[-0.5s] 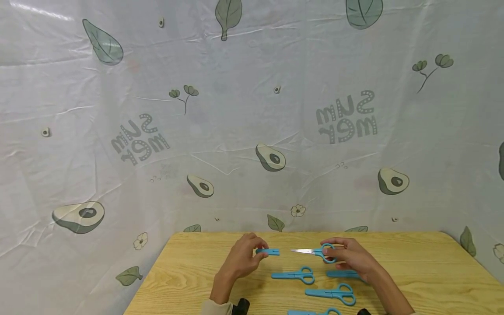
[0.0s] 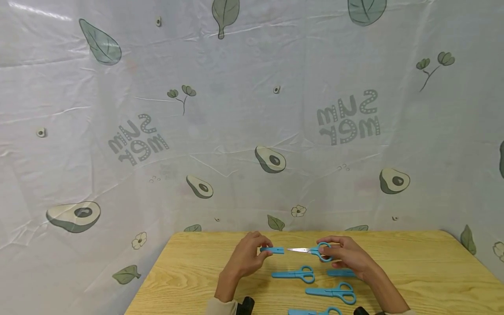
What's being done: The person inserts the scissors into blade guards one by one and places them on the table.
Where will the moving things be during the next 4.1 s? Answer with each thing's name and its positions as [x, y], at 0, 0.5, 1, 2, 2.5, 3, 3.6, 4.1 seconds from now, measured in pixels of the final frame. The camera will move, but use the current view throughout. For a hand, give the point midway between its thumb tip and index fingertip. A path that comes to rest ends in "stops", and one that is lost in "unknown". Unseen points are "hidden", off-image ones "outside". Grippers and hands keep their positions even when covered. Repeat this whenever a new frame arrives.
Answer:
blue-handled scissors: [313, 251] [311, 249] [309, 251] [306, 251] [304, 251] stops
blue plastic blade guard: [272, 250] [275, 249] [277, 249] [283, 250] stops
left hand: [277, 251] [279, 249] [281, 250] [287, 251] stops
right hand: [321, 243] [320, 241] [318, 243] [314, 244] [313, 245] stops

